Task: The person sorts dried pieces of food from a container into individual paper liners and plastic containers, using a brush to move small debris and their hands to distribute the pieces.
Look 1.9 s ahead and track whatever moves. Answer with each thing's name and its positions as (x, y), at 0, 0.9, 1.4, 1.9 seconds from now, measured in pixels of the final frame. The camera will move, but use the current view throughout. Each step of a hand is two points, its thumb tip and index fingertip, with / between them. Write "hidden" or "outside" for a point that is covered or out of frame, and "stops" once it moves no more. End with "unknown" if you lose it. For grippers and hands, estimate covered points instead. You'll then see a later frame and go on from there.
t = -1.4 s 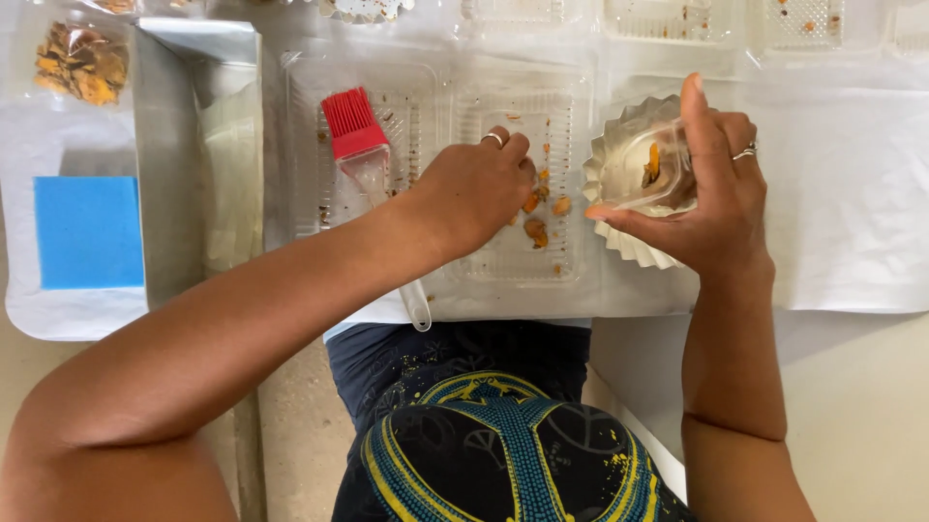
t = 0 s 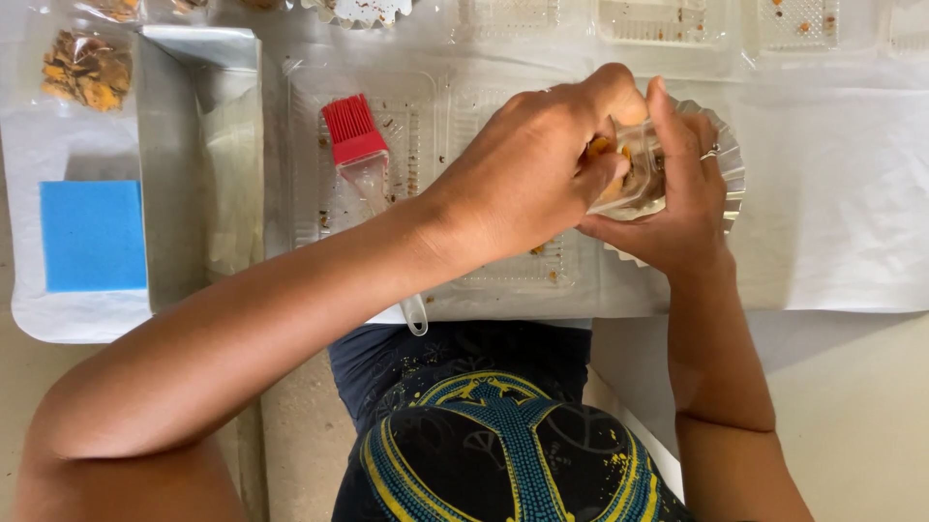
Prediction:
small clear plastic bag: (636, 170) (623, 175) (618, 174) (685, 159)
handful of dried orange food pieces: (604, 151) (611, 182) (643, 175) (678, 168)
dried orange food piece: (533, 236) (533, 236) (533, 236) (556, 213)
left hand: (606, 153)/(622, 125) (564, 187)/(596, 108) (627, 193)/(588, 177) (542, 244)/(550, 175)
right hand: (568, 198)/(662, 96) (560, 233)/(668, 106) (548, 217)/(649, 107) (602, 216)/(737, 84)

